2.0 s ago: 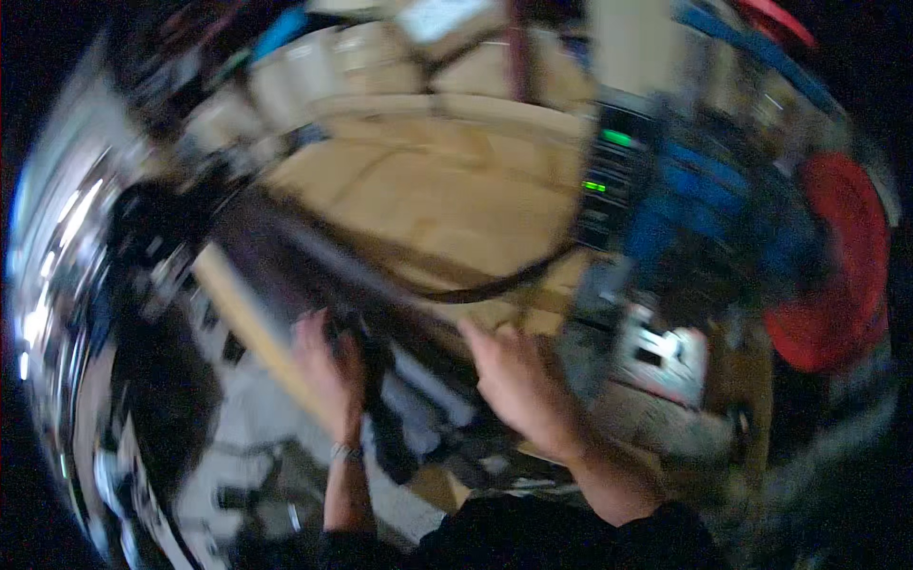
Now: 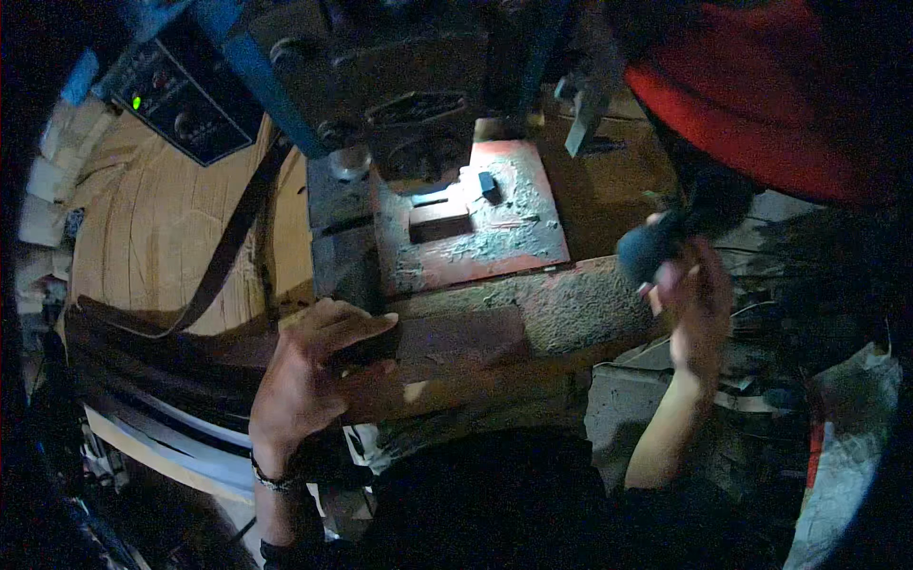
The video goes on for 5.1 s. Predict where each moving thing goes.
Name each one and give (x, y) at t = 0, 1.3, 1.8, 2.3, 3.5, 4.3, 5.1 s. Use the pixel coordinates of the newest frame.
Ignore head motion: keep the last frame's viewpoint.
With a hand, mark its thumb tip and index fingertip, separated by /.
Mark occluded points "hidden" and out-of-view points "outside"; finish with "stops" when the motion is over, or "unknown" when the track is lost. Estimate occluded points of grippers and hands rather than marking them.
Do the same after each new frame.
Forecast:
dark brown leather strap: (245, 351) (242, 352) (243, 354) (245, 355) (252, 355) (331, 233) (200, 272)
dark cloth dauber: (656, 249) (525, 297) (479, 329) (672, 281) (674, 265) (655, 225) (655, 225)
left hand: (378, 369)/(382, 318) (381, 364)/(384, 319) (378, 362)/(382, 318) (374, 359)/(378, 316) (388, 346)/(380, 337) (347, 253)/(336, 214) (357, 224)/(351, 187)
right hand: (661, 252)/(650, 236) (526, 328)/(536, 258) (491, 354)/(501, 277) (646, 316)/(675, 272) (676, 285)/(679, 255) (667, 245)/(673, 259) (545, 256)/(555, 202)

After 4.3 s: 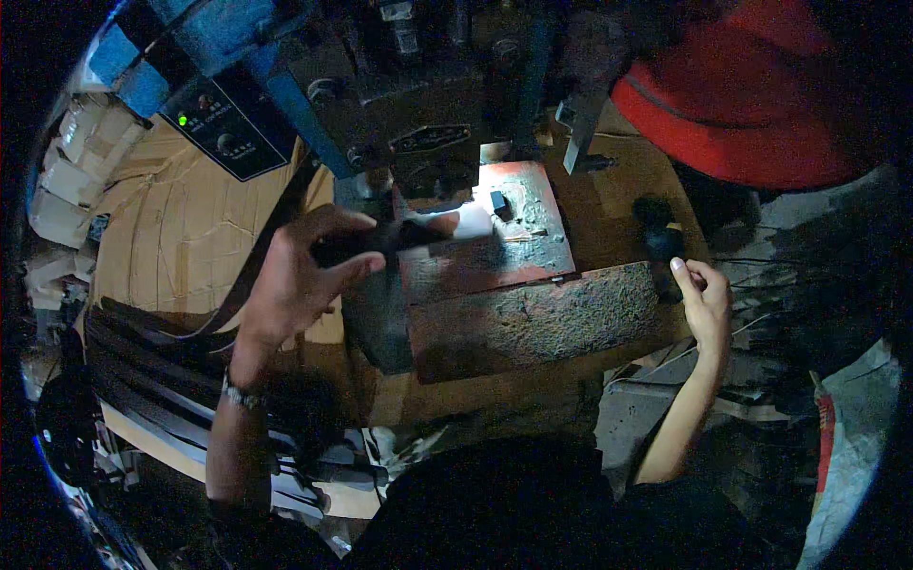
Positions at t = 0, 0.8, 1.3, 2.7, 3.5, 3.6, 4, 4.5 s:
dark brown leather strap: (364, 244) (237, 274) (236, 284) (255, 268) (404, 317) (409, 331) (419, 345) (417, 355)
left hand: (378, 263)/(368, 227) (387, 237)/(381, 204) (387, 236)/(384, 204) (386, 234)/(385, 201) (347, 321)/(356, 325) (349, 329)/(360, 332) (351, 339)/(358, 344) (350, 353)/(356, 354)
right hand: (676, 259)/(683, 273) (557, 268)/(565, 219) (482, 264)/(492, 208) (604, 175)/(587, 243) (501, 350)/(503, 309) (500, 342)/(506, 339) (506, 344)/(512, 360) (506, 350)/(515, 364)

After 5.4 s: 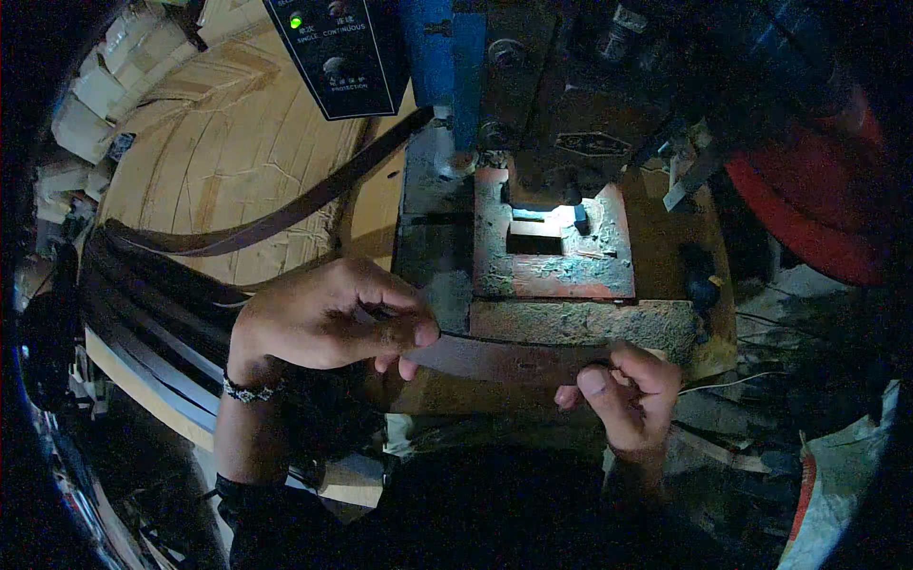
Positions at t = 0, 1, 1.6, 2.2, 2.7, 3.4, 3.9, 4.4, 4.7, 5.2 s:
dark brown leather strap: (459, 356) (245, 265) stops
dark brown leather strap: hidden hidden (170, 379) (347, 332) stops
dark cloth dauber: (700, 285) (700, 285) (700, 285) (700, 285) (697, 284) (623, 367) (603, 349) (584, 353) (579, 354) (598, 354)
left hand: (411, 343)/(412, 352) (155, 243)/(136, 194) (191, 368)/(175, 327) (497, 383)/(512, 315) (506, 373)/(524, 319) (508, 357)/(512, 321) stops
right hand: (576, 371)/(580, 386) (410, 427)/(406, 394) (279, 422)/(274, 393) (614, 331)/(600, 355) (710, 271)/(720, 271) (593, 372)/(618, 323) (578, 351)/(602, 309) (587, 346)/(600, 308) (591, 360)/(603, 315) (606, 371)/(613, 314)

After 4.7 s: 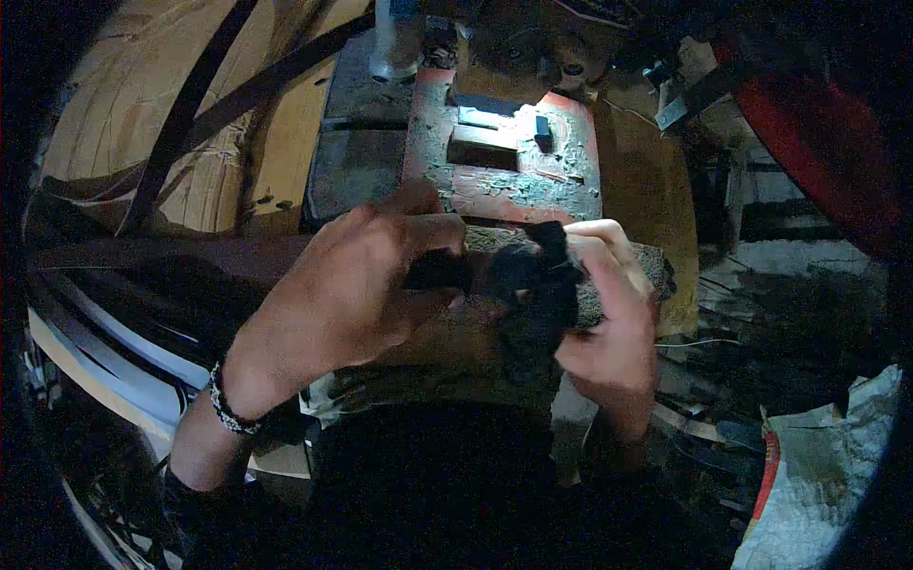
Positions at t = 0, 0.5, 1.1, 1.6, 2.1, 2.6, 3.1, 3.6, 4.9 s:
dark brown leather strap: (242, 259) (245, 257) (252, 253) (266, 250) (262, 289) (249, 320) (259, 308) (236, 294) (103, 234)
dark cloth dauber: (534, 292) (556, 294) (523, 295) (677, 299) (695, 314) (539, 315) (622, 306) (666, 256) (673, 261)
left hand: (446, 296)/(451, 250) (444, 294)/(448, 250) (442, 295)/(450, 247) (447, 303)/(453, 246) (421, 346)/(453, 317) (425, 351)/(458, 315) (424, 351)/(469, 311) (422, 331)/(418, 267) (385, 113)/(388, 75)
right hand: (547, 301)/(566, 245) (565, 316)/(580, 245) (540, 314)/(553, 241) (682, 313)/(700, 273) (725, 325)/(721, 285) (536, 345)/(559, 270) (611, 319)/(640, 252) (680, 243)/(666, 262) (615, 223)/(625, 187)

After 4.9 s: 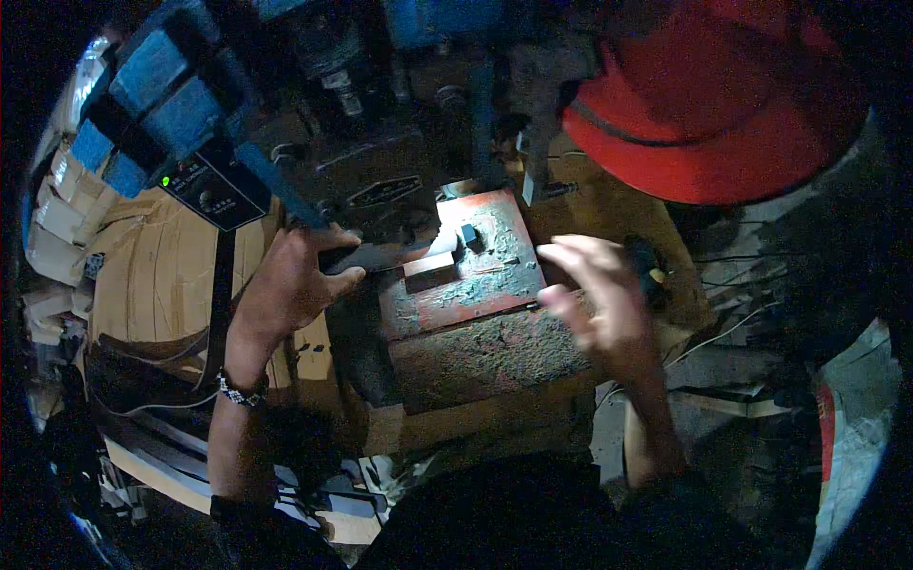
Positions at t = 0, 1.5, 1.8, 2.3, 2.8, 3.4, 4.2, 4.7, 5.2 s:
dark brown leather strap: (197, 398) (211, 399) (214, 401) (327, 322) (408, 393) (407, 407) (403, 416) (418, 415) (201, 333)
left hand: (353, 276)/(345, 246) (361, 279)/(354, 251) (354, 277)/(346, 242) (288, 334)/(304, 312) (373, 381)/(380, 386) (372, 397)/(376, 410) (381, 447)/(380, 397) (383, 449)/(385, 394) (98, 281)/(93, 271)
right hand: (550, 287)/(555, 247) (553, 198)/(552, 262) (558, 273)/(564, 330) (532, 334)/(529, 332) (515, 390)/(520, 378) (518, 380)/(521, 383) (525, 415)/(516, 366) (539, 429)/(535, 368) (551, 401)/(540, 359)

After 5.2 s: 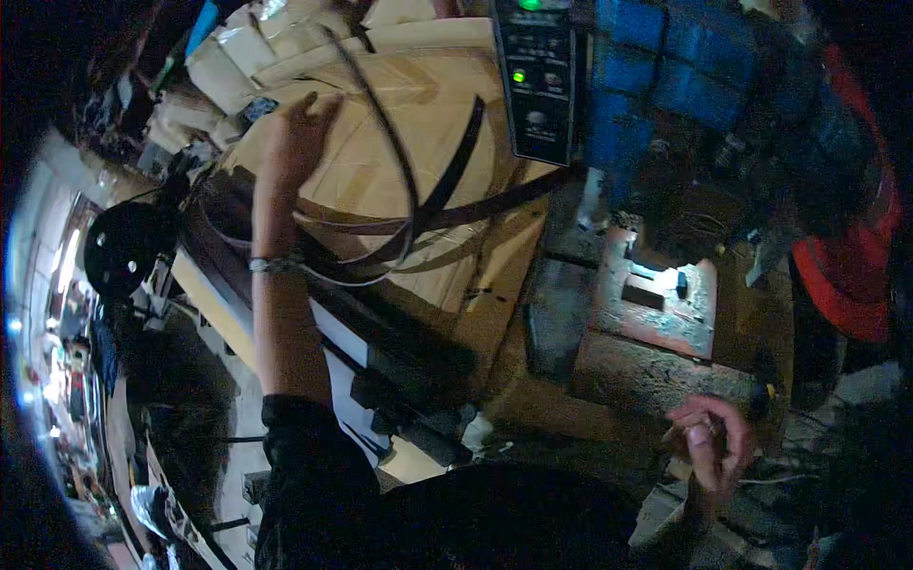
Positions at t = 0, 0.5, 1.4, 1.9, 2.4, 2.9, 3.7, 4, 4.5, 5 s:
dark brown leather strap: (409, 214) (396, 228) stops
dark brown leather strap: hidden (349, 317) (612, 363) (486, 318) (458, 313) (469, 319) (603, 312) (603, 261) (600, 251) (598, 253)
dark cloth dauber: (763, 396) (763, 396) (763, 396) (755, 387) (674, 388) (663, 381) (786, 389) (764, 393) stops
left hand: (330, 103)/(322, 93) (332, 266)/(328, 244) (582, 380)/(594, 342) (578, 386)/(602, 349) (567, 383)/(589, 341) (569, 387)/(594, 351) (580, 333)/(587, 292) (589, 269)/(592, 240) (584, 252)/(602, 204) (590, 262)/(590, 237)
right hand: (690, 428)/(692, 396) (416, 399)/(418, 355) (687, 397)/(705, 361) (772, 384)/(768, 396) (665, 409)/(687, 388) (643, 399)/(659, 371) (782, 387)/(781, 396) (765, 386)/(769, 399) (751, 401)/(759, 405) (781, 411)/(794, 405)

